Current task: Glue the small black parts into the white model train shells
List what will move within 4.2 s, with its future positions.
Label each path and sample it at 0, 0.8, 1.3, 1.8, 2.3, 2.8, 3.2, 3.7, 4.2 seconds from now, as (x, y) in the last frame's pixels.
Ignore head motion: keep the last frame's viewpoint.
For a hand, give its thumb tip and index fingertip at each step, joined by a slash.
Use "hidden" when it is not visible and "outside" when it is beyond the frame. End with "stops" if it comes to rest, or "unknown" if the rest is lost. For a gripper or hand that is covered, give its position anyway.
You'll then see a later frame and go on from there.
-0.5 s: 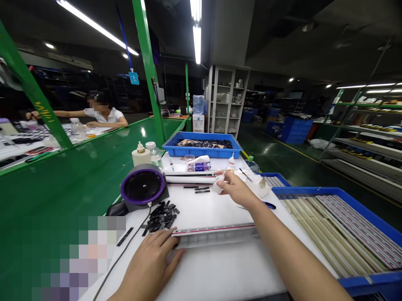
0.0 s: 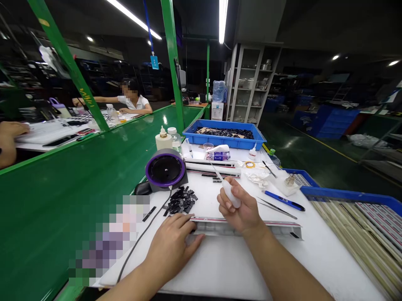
translucent white glue squeeze bottle: (231, 194) (214, 215) (212, 216) (211, 215) (212, 214) (213, 214) stops
right hand: (232, 187)/(229, 185) (203, 212)/(201, 220) (201, 213)/(198, 222) (200, 212)/(198, 222) (202, 211)/(197, 220) (202, 212)/(200, 223) (204, 210)/(206, 224) stops

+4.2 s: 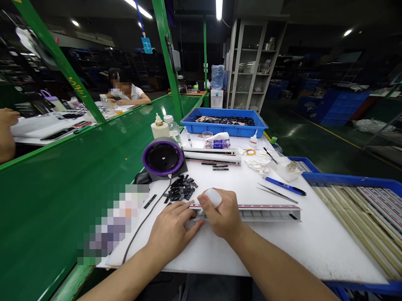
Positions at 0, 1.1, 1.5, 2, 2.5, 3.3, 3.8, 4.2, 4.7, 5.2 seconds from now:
white model train shell with red stripe: (246, 213) (240, 213) (239, 211) (240, 211) (240, 213) (245, 216) (241, 214) (240, 212) (239, 210) (234, 207)
translucent white glue squeeze bottle: (212, 198) (251, 162) (246, 172) stops
thin metal applicator rod: hidden hidden hidden (289, 154) (265, 172) (199, 219) (231, 209) (337, 149) (293, 154) hidden
left hand: (201, 219)/(198, 214) (199, 218)/(194, 217) (200, 219)/(194, 217) (201, 220)/(195, 216) (200, 219)/(194, 217) (200, 221)/(195, 219) (200, 220)/(194, 220) (200, 218)/(195, 215) (201, 220)/(196, 212) (190, 210)/(185, 209)
right hand: (201, 196)/(206, 210) (250, 163)/(248, 158) (250, 180)/(246, 169) (293, 155)/(296, 158) unknown

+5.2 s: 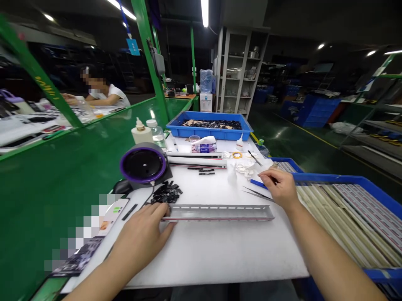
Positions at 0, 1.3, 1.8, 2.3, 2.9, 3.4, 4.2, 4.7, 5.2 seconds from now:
white model train shell with red stripe: (218, 213) (201, 204) (240, 147) (237, 210) (204, 213) stops
small black plastic window part: hidden hidden hidden hidden (220, 171) (213, 169) (243, 187) (252, 189) (249, 185)
left hand: (171, 220)/(166, 219) (163, 214)/(158, 208) (255, 174)/(234, 152) (229, 214)/(240, 205) (219, 188)/(215, 188) (210, 169)/(208, 174) (241, 189)/(244, 192) (248, 191)/(248, 192) (249, 188)/(246, 186)
right hand: (261, 176)/(259, 179) (234, 213)/(226, 198) (247, 216)/(254, 183) (301, 160)/(286, 161) (284, 167)/(268, 172) (275, 169)/(265, 173) (254, 181)/(250, 183) (259, 179)/(257, 185) (256, 190)/(254, 194)

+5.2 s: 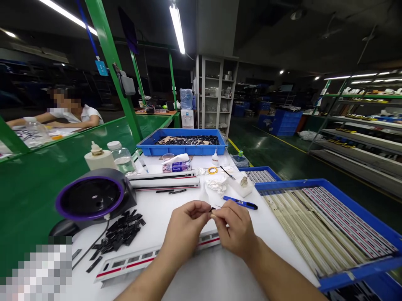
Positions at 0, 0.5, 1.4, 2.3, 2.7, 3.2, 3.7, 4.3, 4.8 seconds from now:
white model train shell with red stripe: (156, 256) (156, 256) (156, 256) (152, 269) (111, 293) (113, 288) (119, 286) (112, 283) (129, 262)
translucent white glue squeeze bottle: (203, 195) (203, 195) (203, 195) (203, 195) (203, 195) (203, 195) (203, 195) (205, 194) (226, 184)
small black plastic window part: (211, 210) (202, 214) (206, 207) (224, 203) (196, 242) (192, 237) (192, 234) (190, 234) (192, 228)
short black plastic piece: (214, 210) (212, 216) (206, 219) stops
left hand: (213, 213)/(211, 210) (202, 202)/(200, 200) (205, 207)/(204, 207) (197, 257)/(200, 228) (159, 267)/(161, 250) (160, 266)/(160, 241) (177, 258)/(189, 243) (175, 249)/(190, 243) (181, 240)/(194, 234)
right hand: (217, 215)/(215, 220) (216, 210)/(216, 214) (221, 207)/(221, 210) (228, 204)/(226, 206) (203, 239)/(198, 248) (204, 245)/(200, 248) (203, 242)/(200, 248) (202, 199)/(201, 192) (226, 183)/(222, 179)

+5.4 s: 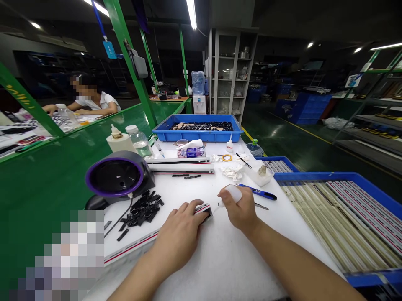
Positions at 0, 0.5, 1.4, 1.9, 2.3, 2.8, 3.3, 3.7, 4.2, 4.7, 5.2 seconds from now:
white model train shell with red stripe: (151, 239) (151, 239) (152, 238) (152, 238) (152, 238) (142, 243) (149, 242) (150, 240) (156, 236) (154, 238) (149, 242)
translucent white glue squeeze bottle: (232, 195) (229, 194) (229, 193) (230, 192) (230, 192) (251, 167) (226, 178) (221, 183) stops
thin metal applicator rod: hidden hidden hidden hidden hidden hidden hidden hidden (264, 159) (269, 157) (235, 186)
right hand: (221, 191)/(219, 201) (218, 190)/(219, 202) (218, 189)/(221, 203) (219, 188)/(221, 202) (220, 188)/(222, 203) (258, 157)/(248, 168) (223, 180)/(223, 172) (223, 188)/(219, 174) (268, 158)/(269, 157) (276, 152)/(277, 158) (246, 168)/(248, 173)

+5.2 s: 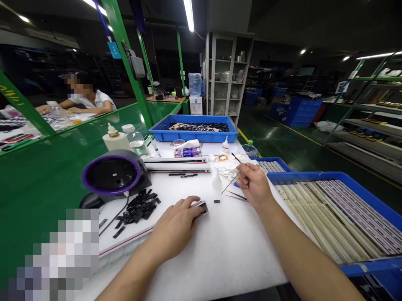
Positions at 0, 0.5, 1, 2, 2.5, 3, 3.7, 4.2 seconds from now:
thin metal applicator rod: (230, 183) (211, 199) (210, 199) (210, 200) (204, 204) (289, 153) hidden hidden
right hand: (239, 166)/(241, 171) (211, 186)/(219, 192) (209, 188)/(215, 193) (210, 189)/(215, 194) (203, 202)/(209, 207) (284, 150)/(284, 157) (239, 173)/(236, 171) (226, 200)/(215, 198)

